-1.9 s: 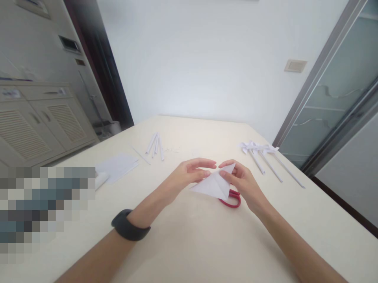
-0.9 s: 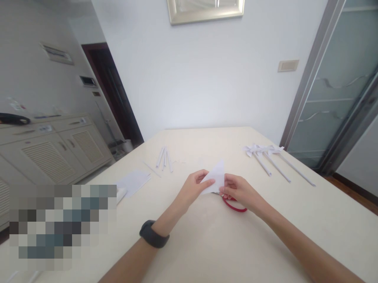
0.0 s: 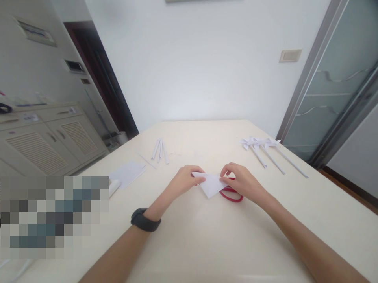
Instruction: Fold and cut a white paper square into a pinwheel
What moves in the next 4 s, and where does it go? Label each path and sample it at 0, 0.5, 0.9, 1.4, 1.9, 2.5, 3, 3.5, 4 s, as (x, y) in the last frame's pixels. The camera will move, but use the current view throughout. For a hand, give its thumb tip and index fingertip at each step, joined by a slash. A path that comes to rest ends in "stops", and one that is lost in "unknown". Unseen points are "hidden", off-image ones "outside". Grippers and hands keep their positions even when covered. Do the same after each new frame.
white folded paper square: (211, 185) (218, 194) (215, 187) (210, 182) (211, 182) (210, 180) (209, 180) (203, 173) (192, 165)
left hand: (205, 179)/(207, 178) (212, 183)/(214, 181) (214, 176)/(213, 172) (215, 175)/(213, 174) (218, 176)/(217, 178) (217, 176)/(217, 177) (216, 175)/(215, 177) (212, 170)/(209, 171) (198, 157)/(196, 158)
right hand: (224, 177)/(224, 179) (221, 181)/(220, 184) (220, 177)/(220, 180) (219, 177)/(220, 181) (219, 179)/(220, 181) (219, 180)/(221, 180) (219, 179)/(221, 180) (221, 177)/(222, 178) (229, 173)/(230, 174)

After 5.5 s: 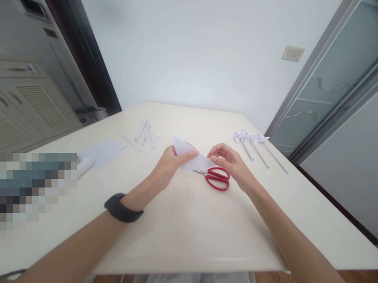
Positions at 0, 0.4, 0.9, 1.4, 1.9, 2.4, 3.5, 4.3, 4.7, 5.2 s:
white folded paper square: (191, 159) (196, 166) (199, 175) (201, 170) (208, 181) (207, 184) (211, 182) (208, 170) (202, 171) (197, 165)
left hand: (199, 152)/(195, 154) (203, 158)/(201, 162) (205, 164)/(203, 167) (205, 162)/(203, 165) (206, 172)/(205, 174) (207, 174)/(207, 177) (203, 169)/(201, 173) (199, 169)/(205, 157) (204, 166)/(210, 158) (203, 160)/(205, 156)
right hand: (213, 158)/(213, 157) (208, 165)/(208, 167) (213, 164)/(213, 167) (213, 166)/(214, 169) (214, 172)/(214, 174) (212, 173)/(212, 176) (218, 172)/(220, 175) (220, 163)/(219, 167) (213, 166)/(215, 173) (213, 159)/(204, 164)

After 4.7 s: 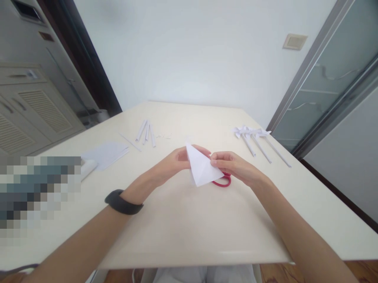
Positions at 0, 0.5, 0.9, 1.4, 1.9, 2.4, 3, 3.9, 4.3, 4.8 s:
white folded paper square: (203, 168) (197, 162) (201, 165) (206, 167) (206, 164) (206, 158) (203, 162) (201, 165) (202, 161) (196, 159)
left hand: (204, 163)/(210, 155) (202, 157)/(205, 153) (204, 163)/(205, 157) (200, 167)/(205, 160) (204, 166)/(207, 157) (203, 157)/(205, 150) (202, 158)/(202, 146) (206, 165)/(206, 155) (202, 159)/(205, 152) (196, 148)/(205, 154)
right hand: (212, 163)/(216, 169) (212, 155)/(204, 162) (207, 167)/(202, 161) (211, 167)/(208, 163) (211, 165)/(208, 160) (213, 157)/(207, 154) (213, 159)/(212, 160) (213, 152)/(208, 154) (215, 152)/(206, 153) (203, 166)/(196, 152)

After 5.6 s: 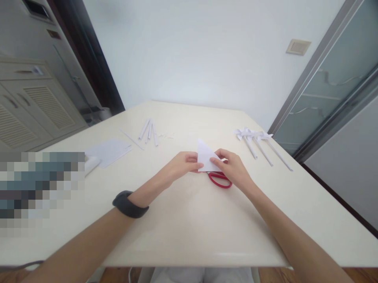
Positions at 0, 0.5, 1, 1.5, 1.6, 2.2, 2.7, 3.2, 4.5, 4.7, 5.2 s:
white folded paper square: (207, 159) (207, 163) (210, 164) (213, 162) (213, 161) (211, 161) (209, 163) (200, 165) (209, 175) (214, 171) (220, 162)
left hand: (205, 164)/(209, 163) (207, 169)/(203, 175) (204, 167)/(204, 168) (207, 162)/(207, 153) (206, 160)/(207, 151) (205, 154)/(203, 149) (203, 153)/(203, 151) (203, 154)/(204, 154) (208, 169)/(208, 168) (206, 170)/(206, 168) (203, 165)/(204, 161)
right hand: (214, 158)/(212, 162) (212, 163)/(213, 166) (213, 166)/(212, 167) (212, 161)/(206, 159) (212, 160)/(207, 158) (210, 161)/(204, 156) (213, 156)/(210, 154) (215, 155)/(218, 160) (214, 161)/(214, 163) (218, 158)/(218, 161) (226, 149)/(227, 152)

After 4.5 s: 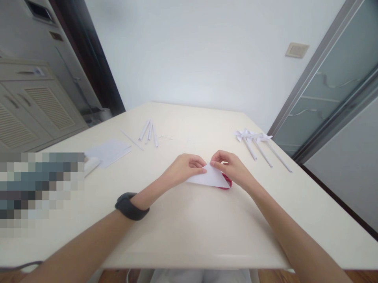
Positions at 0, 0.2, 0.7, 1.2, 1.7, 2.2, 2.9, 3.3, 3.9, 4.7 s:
white folded paper square: (210, 177) (214, 173) (220, 164) (215, 164) (201, 166) (201, 164) (197, 158) (198, 162) (198, 167) (190, 168)
red-handled scissors: (226, 182) (226, 182) (226, 182) (226, 182) (226, 182) (226, 182) (226, 182) (226, 182) (226, 182) (215, 173)
left hand: (208, 170)/(208, 170) (206, 171)/(207, 169) (204, 167)/(205, 162) (207, 159)/(210, 155) (201, 150)/(202, 149) (202, 151)/(204, 146) (209, 163)/(205, 160) (203, 154)/(206, 156) (199, 148)/(199, 151) (195, 146)/(196, 147)
right hand: (214, 162)/(214, 165) (218, 160)/(218, 162) (226, 151)/(228, 153) (224, 151)/(224, 154) (219, 165)/(220, 166) (217, 163)/(219, 165) (212, 165)/(212, 169) (212, 167)/(216, 171) (214, 171)/(216, 175) (217, 175)/(220, 175)

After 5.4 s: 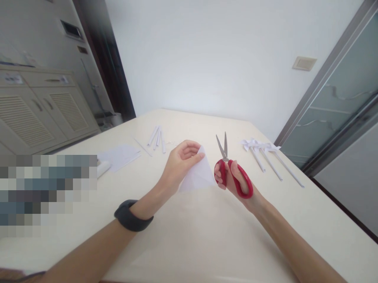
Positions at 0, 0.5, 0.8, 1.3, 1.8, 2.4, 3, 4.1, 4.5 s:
white folded paper square: (199, 175) (201, 181) (200, 180) (199, 181) (198, 182) (198, 181) (200, 183) (202, 182) (206, 181)
red-handled scissors: (229, 170) (220, 179) (220, 180) (219, 180) (218, 180) (218, 180) (219, 181) (223, 172) (226, 171)
left hand: (205, 154)/(202, 150) (208, 158)/(203, 156) (207, 157)/(203, 155) (208, 157)/(204, 155) (208, 158)/(204, 157) (207, 156)/(203, 162) (207, 159)/(203, 165) (210, 159)/(207, 165) (217, 167)/(215, 168)
right hand: (228, 163)/(224, 177) (213, 177)/(217, 187) (212, 178)/(217, 188) (211, 178)/(217, 191) (214, 176)/(215, 198) (214, 174)/(215, 197) (218, 173)/(215, 193) (220, 169)/(220, 180) (217, 176)/(221, 180)

